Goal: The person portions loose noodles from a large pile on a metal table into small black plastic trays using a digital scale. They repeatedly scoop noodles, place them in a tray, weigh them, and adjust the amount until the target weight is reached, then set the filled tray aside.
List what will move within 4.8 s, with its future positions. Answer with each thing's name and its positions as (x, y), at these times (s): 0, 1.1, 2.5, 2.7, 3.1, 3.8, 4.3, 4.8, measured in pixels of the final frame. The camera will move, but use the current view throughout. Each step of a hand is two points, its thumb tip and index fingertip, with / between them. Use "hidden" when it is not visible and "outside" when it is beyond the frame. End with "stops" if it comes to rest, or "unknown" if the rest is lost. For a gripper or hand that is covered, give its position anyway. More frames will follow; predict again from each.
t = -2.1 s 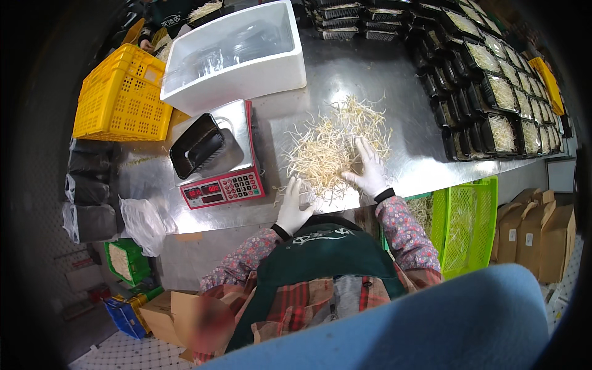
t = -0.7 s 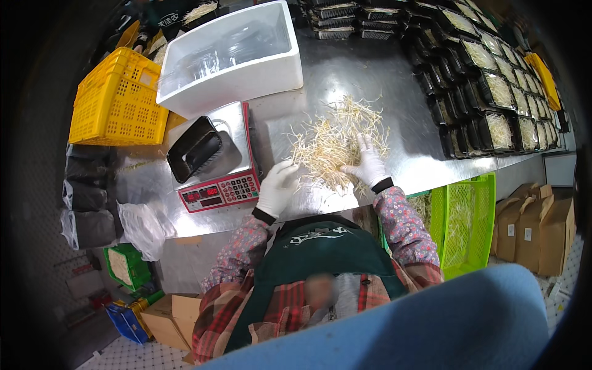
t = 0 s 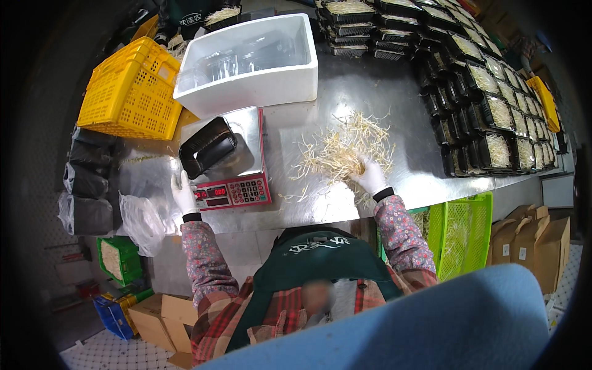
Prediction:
black plastic tray: (207, 147) (310, 159) (209, 155) (215, 150) stops
bunch of pale noodles: (337, 161) (307, 160) (211, 158) (216, 154) stops
left hand: (182, 171)/(176, 174) (286, 166)/(286, 147) (191, 175)/(186, 161) (195, 171)/(184, 161) (217, 170)/(216, 167) (203, 166)/(213, 154) (177, 190)/(169, 175) (245, 222)/(225, 213)
right hand: (351, 174)/(355, 150) (325, 168)/(325, 140) (284, 128)/(287, 114) (229, 157)/(224, 146) (217, 132)/(215, 128) (233, 147)/(235, 144) (296, 181)/(294, 160) (277, 155)/(275, 134)

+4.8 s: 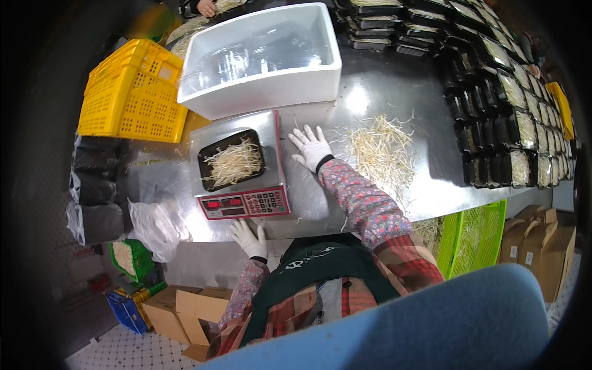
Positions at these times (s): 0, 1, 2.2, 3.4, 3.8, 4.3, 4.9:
bunch of pale noodles: (381, 153) (377, 145) (373, 155) (361, 170) (360, 188) stops
left hand: (262, 226)/(241, 218) (366, 154)/(367, 145) (358, 172)/(364, 130) (327, 184)/(328, 171) (337, 208)/(337, 179) (341, 190)/(344, 180) (333, 207)/(335, 175)
right hand: (295, 158)/(292, 135) (375, 160)/(379, 152) (379, 178)/(391, 142) (399, 184)/(402, 175) (381, 188)/(386, 166) (376, 188)/(377, 181) (381, 191)/(388, 168)

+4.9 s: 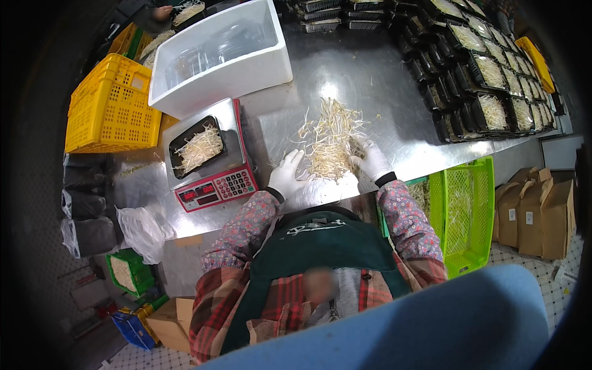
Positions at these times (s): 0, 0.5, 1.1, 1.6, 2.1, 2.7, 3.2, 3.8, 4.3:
bunch of pale noodles: (328, 158) (338, 144) (241, 114) (193, 152) (199, 151) stops
small bunch of pale noodles: hidden hidden hidden (324, 130) (324, 130) (324, 130) (324, 130) (337, 131) (344, 136)
left hand: (305, 183)/(301, 151) (305, 177)/(300, 158) (247, 195)/(244, 183) (192, 202)/(182, 190) (198, 150)/(188, 136) (213, 152)/(205, 135) (263, 165)/(255, 134) (321, 157)/(315, 110) (323, 158)/(327, 136)
right hand: (350, 160)/(355, 137) (339, 154)/(341, 147) (248, 113)/(240, 107) (209, 144)/(195, 127) (209, 154)/(196, 145) (209, 140)/(204, 127) (273, 185)/(268, 159) (337, 167)/(366, 133) (362, 157)/(373, 131)

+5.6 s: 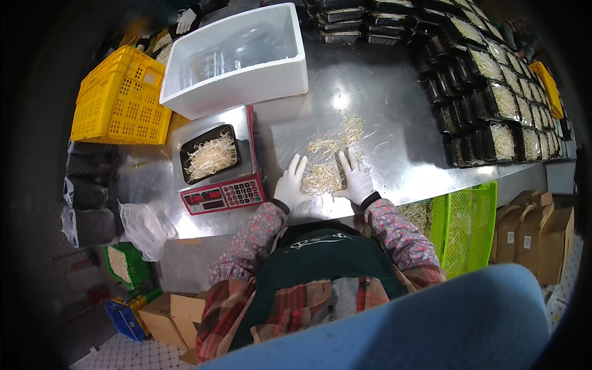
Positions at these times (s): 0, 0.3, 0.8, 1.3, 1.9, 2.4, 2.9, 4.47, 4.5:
small bunch of pale noodles: (324, 177) (327, 153) (340, 169) (335, 179) (341, 180) (336, 183) (349, 177) (254, 115) (237, 115)
left hand: (309, 198)/(305, 157) (313, 158)/(314, 149) (308, 186)/(309, 179) (321, 205)/(318, 170) (326, 192)/(327, 186) (321, 202)/(319, 171) (320, 185)/(320, 182) (270, 208)/(271, 199) (265, 208)/(265, 199)
right hand: (338, 192)/(343, 151) (338, 158)/(338, 149) (372, 166)/(372, 160) (350, 198)/(359, 161) (357, 171)/(357, 167) (344, 199)/(354, 164) (374, 177)/(375, 173) (256, 125)/(255, 120) (237, 123)/(237, 118)

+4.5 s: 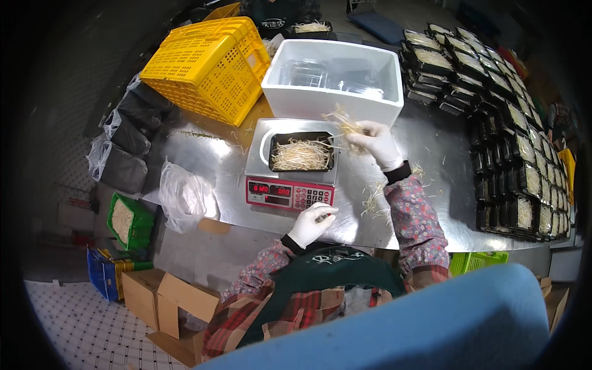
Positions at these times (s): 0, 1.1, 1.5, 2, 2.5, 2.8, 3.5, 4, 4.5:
small bunch of pale noodles: (349, 129) (303, 155) stops
loose noodle scraps: (379, 196) (379, 196) (379, 196) (379, 196) (379, 196) (400, 185) (388, 193) hidden hidden
left hand: (333, 219)/(336, 211) (282, 165)/(282, 143) (290, 181)/(289, 171) (269, 174)/(269, 168) (331, 227)/(337, 218) (358, 232)/(364, 199) (399, 227)/(398, 189) (437, 223)/(445, 199) (423, 298)/(435, 294)
right hand: (349, 136)/(347, 132) (363, 146)/(365, 127) (297, 176)/(299, 170) (341, 196)/(346, 182) (435, 238)/(449, 236) (398, 211)/(419, 202) (397, 192)/(397, 180) (425, 316)/(432, 311) (390, 320)/(393, 318)

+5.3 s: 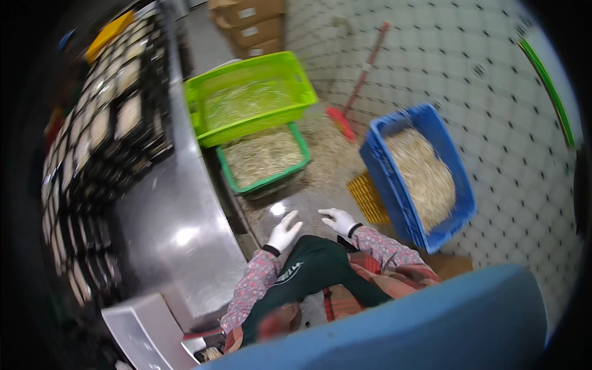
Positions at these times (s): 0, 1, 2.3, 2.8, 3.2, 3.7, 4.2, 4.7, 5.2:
large clump of pale noodles: hidden hidden (431, 187) (429, 188) (428, 186) (428, 197) (430, 193) (410, 151) (188, 221)
left hand: (300, 224)/(296, 212) (408, 190)/(405, 182) (427, 174)/(423, 168) (423, 179)/(423, 173) (426, 179)/(425, 172) (421, 188)/(413, 199) (412, 193)/(419, 195) (395, 167)/(401, 158) (197, 241)/(194, 217)
right hand: (324, 220)/(321, 212) (440, 184)/(445, 184) (441, 187)/(444, 186) (438, 185)/(435, 188) (436, 174)/(431, 178) (438, 178)/(431, 181) (437, 190)/(441, 188) (415, 160)/(424, 146) (195, 240)/(175, 214)

